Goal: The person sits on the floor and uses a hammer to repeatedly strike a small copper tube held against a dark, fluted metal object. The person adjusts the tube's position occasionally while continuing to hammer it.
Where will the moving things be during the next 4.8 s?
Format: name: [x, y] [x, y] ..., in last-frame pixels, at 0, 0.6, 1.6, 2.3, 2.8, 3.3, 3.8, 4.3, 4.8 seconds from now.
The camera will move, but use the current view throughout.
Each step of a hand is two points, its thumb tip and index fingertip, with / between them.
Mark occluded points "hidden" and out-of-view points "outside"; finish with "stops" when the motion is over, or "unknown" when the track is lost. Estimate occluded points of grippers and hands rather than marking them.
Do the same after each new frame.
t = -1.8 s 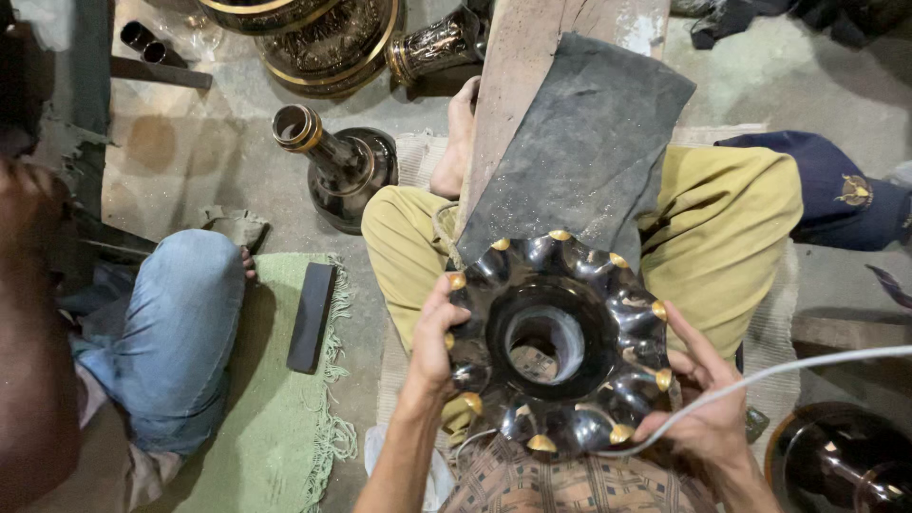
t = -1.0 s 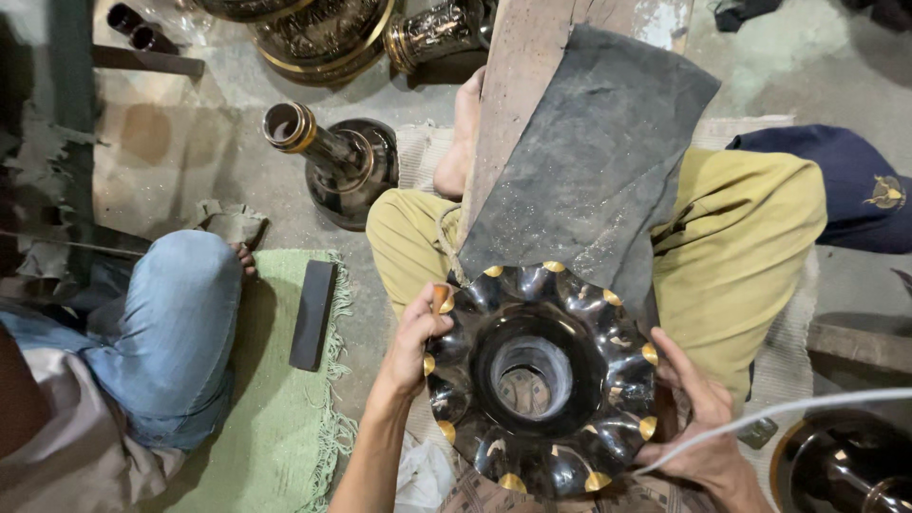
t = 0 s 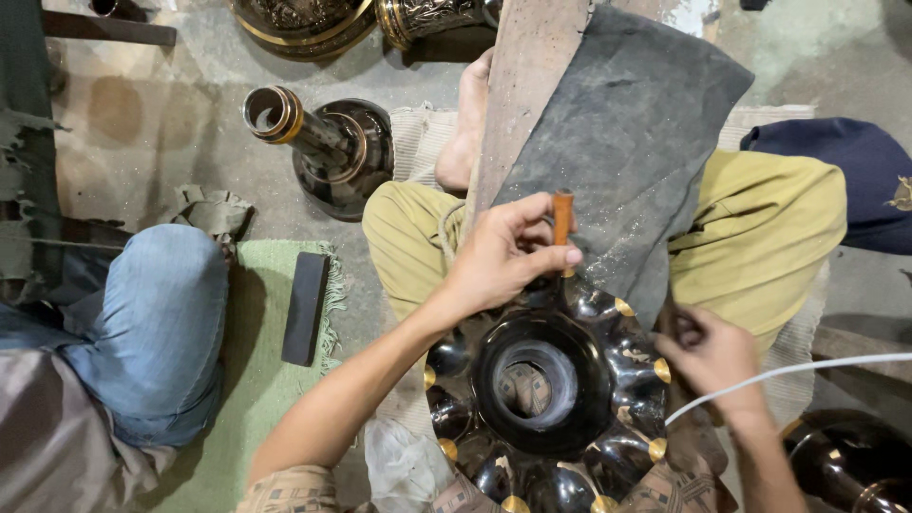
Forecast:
small copper-colored tube chisel: [563, 221] [566, 220] [584, 236] [589, 242] [593, 249] [588, 256] [587, 258] [586, 266] [576, 250]
flat wooden mallet stick: [691, 413] [810, 287] [745, 223] [766, 213] [840, 187] [756, 267] [754, 266] [759, 274] [765, 265]
left hand: [580, 255]/[576, 229] [574, 263]/[575, 221] [580, 268]/[596, 227] [584, 277]/[603, 227] [586, 280]/[600, 235] [587, 289]/[596, 258] [585, 293]/[592, 260] [583, 300]/[587, 270] [585, 279]/[591, 247]
right hand: [661, 344]/[680, 311] [740, 345]/[760, 344] [807, 260]/[816, 232] [814, 265]/[806, 231] [801, 278]/[802, 262] [822, 292]/[814, 264] [828, 304]/[813, 273] [833, 316]/[803, 269] [822, 309]/[812, 265]

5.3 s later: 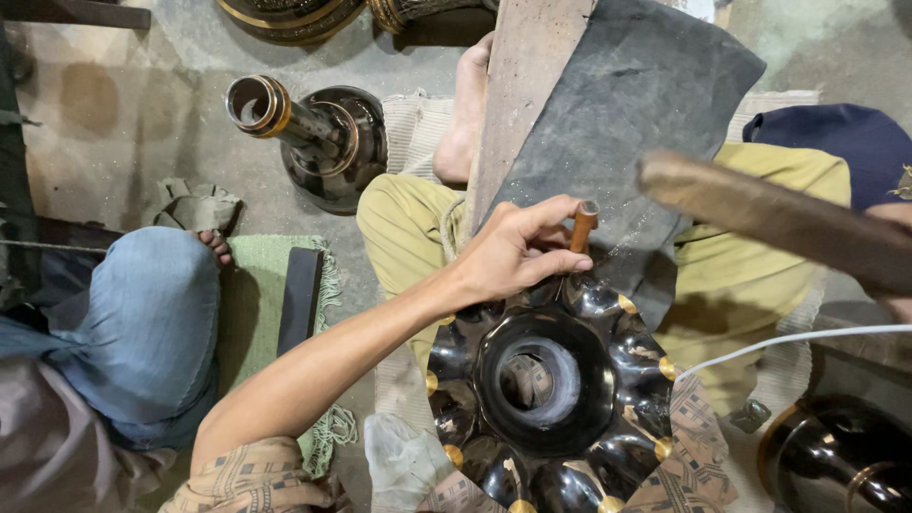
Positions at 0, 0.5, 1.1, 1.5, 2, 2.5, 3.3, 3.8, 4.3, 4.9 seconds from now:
small copper-colored tube chisel: [583, 229] [586, 249] [589, 239] [586, 242] [587, 246] [587, 249] [591, 246] [591, 249] [572, 221] [603, 245]
flat wooden mallet stick: [781, 218] [766, 212] [835, 141] [776, 198] [750, 241] [746, 246] [760, 246] [763, 251] [765, 253] [782, 269]
left hand: [584, 264]/[592, 214] [588, 279]/[580, 252] [589, 270]/[591, 239] [589, 277]/[586, 246] [588, 278]/[588, 252] [589, 279]/[579, 252] [585, 282]/[580, 257] [583, 286]/[591, 254] [582, 254]/[594, 203] [588, 277]/[618, 223]
right hand: [828, 279]/[816, 234] [835, 269]/[820, 222] [843, 266]/[837, 214] [857, 284]/[823, 230] [844, 281]/[826, 236] [828, 281]/[825, 246] [823, 292]/[819, 245] [830, 303]/[814, 253] [832, 314]/[816, 262] [805, 314]/[806, 269]

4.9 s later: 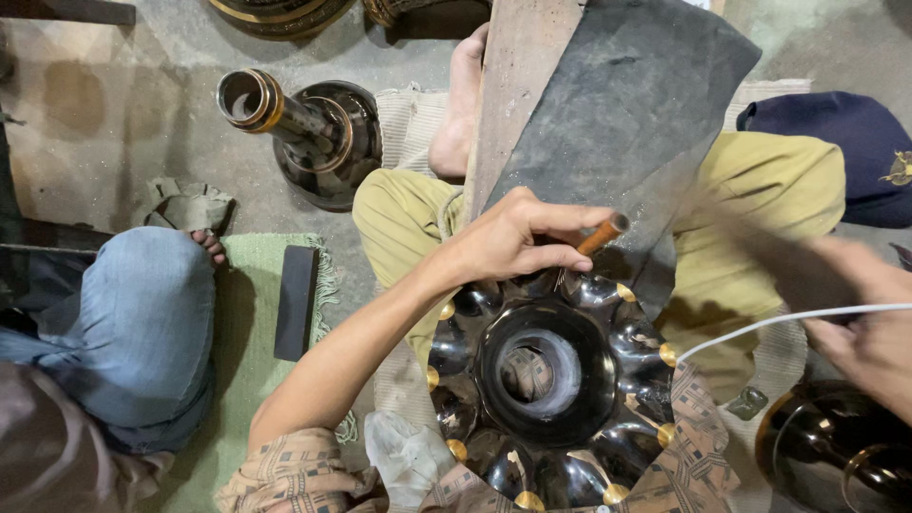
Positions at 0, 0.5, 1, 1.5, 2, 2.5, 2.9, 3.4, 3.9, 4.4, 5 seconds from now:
small copper-colored tube chisel: [601, 235] [597, 241] [598, 252] [593, 244] [596, 239] [595, 241] [593, 245] [593, 244] [595, 246] [573, 236] [452, 245]
flat wooden mallet stick: [777, 256] [752, 265] [743, 262] [743, 253] [768, 250] [790, 252] [751, 260] [743, 264] [755, 261] [740, 270] [677, 261]
left hand: [586, 268]/[615, 213] [585, 269]/[621, 219] [587, 274]/[620, 231] [585, 273]/[610, 223] [581, 274]/[609, 224] [578, 275]/[605, 224] [581, 277]/[605, 228] [581, 277]/[609, 225] [584, 280]/[611, 226] [576, 262]/[585, 220] [477, 280]/[466, 247]
right hand: [800, 301]/[800, 257] [804, 303]/[816, 281] [818, 293]/[805, 258] [812, 296]/[812, 270] [815, 296]/[820, 262] [814, 302]/[819, 284] [819, 305]/[816, 272] [817, 313]/[805, 268] [813, 314]/[798, 258] [789, 340]/[779, 294] [663, 316]/[642, 291]

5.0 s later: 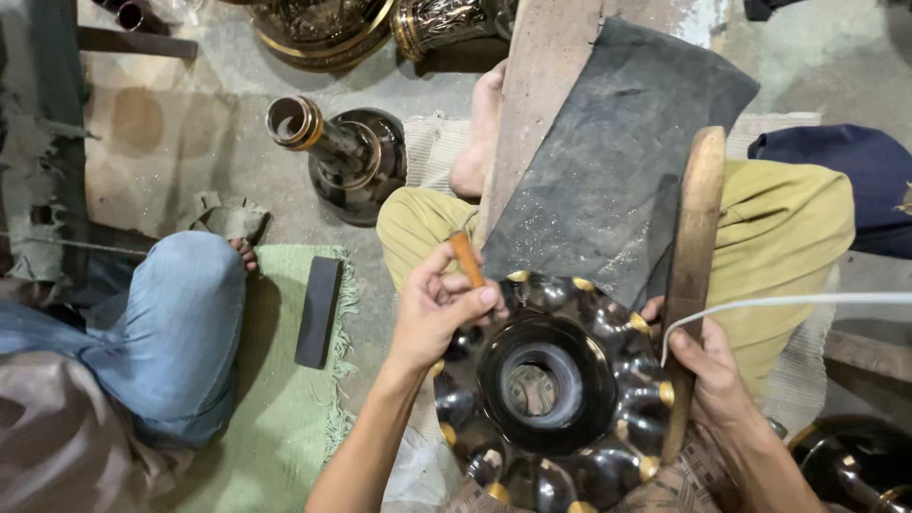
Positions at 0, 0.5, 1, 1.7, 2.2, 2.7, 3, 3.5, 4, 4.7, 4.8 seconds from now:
small copper-colored tube chisel: [467, 261] [544, 247] [582, 235] [590, 242] [591, 252] [595, 253] [594, 259] [598, 259] [600, 264] [594, 273] [597, 271]
flat wooden mallet stick: [690, 285] [744, 287] [725, 253] [793, 199] [743, 251] [761, 257] [797, 231] [785, 255] [784, 258] [754, 293] [859, 267]
left hand: [490, 294]/[481, 263] [556, 283]/[553, 234] [585, 271]/[600, 230] [589, 274]/[602, 236] [592, 281]/[596, 255] [592, 287]/[592, 255] [591, 292]/[596, 264] [593, 290]/[588, 265] [595, 297]/[596, 270] [593, 306]/[593, 280] [590, 305]/[601, 268]
right hand: [675, 339]/[655, 314] [715, 355]/[707, 323] [778, 326]/[784, 283] [823, 266]/[820, 229] [819, 295]/[796, 242] [827, 284]/[821, 242] [825, 278]/[819, 249] [813, 275]/[795, 260] [822, 316]/[816, 271] [825, 356]/[810, 296] [836, 360]/[811, 300]

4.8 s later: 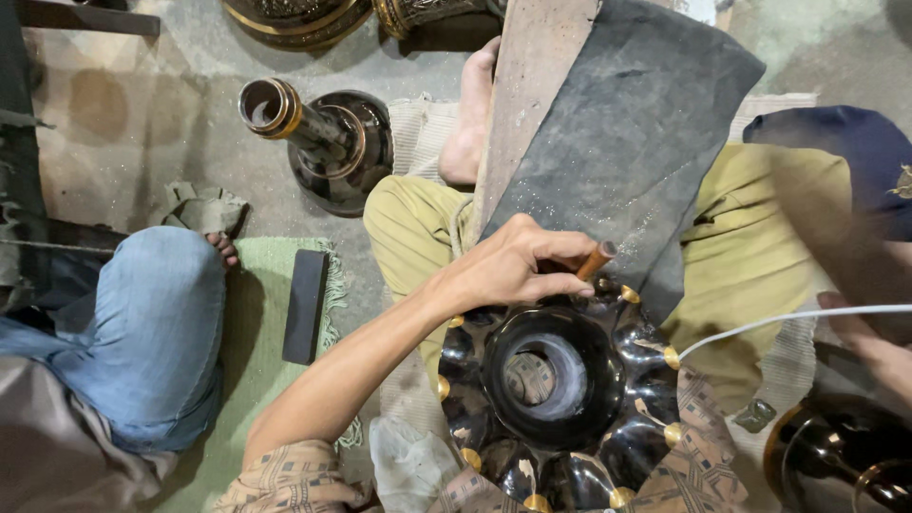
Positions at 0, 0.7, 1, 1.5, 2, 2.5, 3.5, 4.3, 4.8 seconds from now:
small copper-colored tube chisel: [594, 261] [590, 232] [603, 239] [607, 248] [597, 242] [603, 244] [603, 256] stops
flat wooden mallet stick: [848, 249] [795, 260] [808, 252] [871, 244] [786, 267] [865, 219] [805, 262] [832, 269] [791, 262]
left hand: [587, 295]/[598, 258] [584, 263]/[605, 204] [589, 269]/[616, 214] [592, 277]/[626, 227] [585, 269]/[606, 216] [587, 274]/[613, 220] [583, 283]/[611, 238] stops
right hand: [823, 341]/[800, 283] [805, 323]/[810, 286] [815, 310]/[810, 277] [816, 320]/[806, 274] [819, 322]/[814, 274] [810, 322]/[807, 270] [815, 327]/[806, 275] stops

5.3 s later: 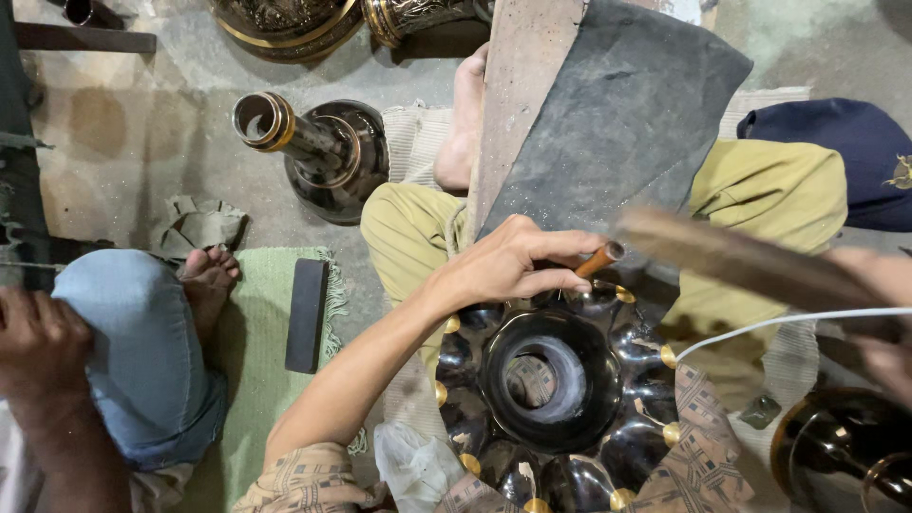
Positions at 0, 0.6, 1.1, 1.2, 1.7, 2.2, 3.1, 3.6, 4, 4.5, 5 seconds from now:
small copper-colored tube chisel: [598, 259] [601, 265] [598, 264] [598, 263] [562, 218] [544, 218] [558, 232] stops
flat wooden mallet stick: [762, 271] [855, 268] [809, 260] [844, 301] [712, 236] [714, 214] [706, 158] [719, 146] [703, 211] [729, 138] [709, 200]
left hand: [587, 291]/[612, 243] [586, 294]/[613, 251] [586, 294]/[608, 251] [586, 294]/[607, 253] [576, 247]/[569, 207] [565, 244]/[543, 202] [569, 260]/[557, 227] [570, 255]/[562, 220] [572, 260]/[566, 223] [573, 256]/[562, 219] [576, 262]/[553, 241]
right hand: [833, 330]/[807, 274] [823, 315]/[817, 274] [809, 331]/[800, 278] [805, 332]/[791, 279] [751, 293]/[762, 230] [784, 244]/[758, 185] [775, 220]/[734, 174] [791, 223]/[742, 192] [795, 216]/[749, 181] stops

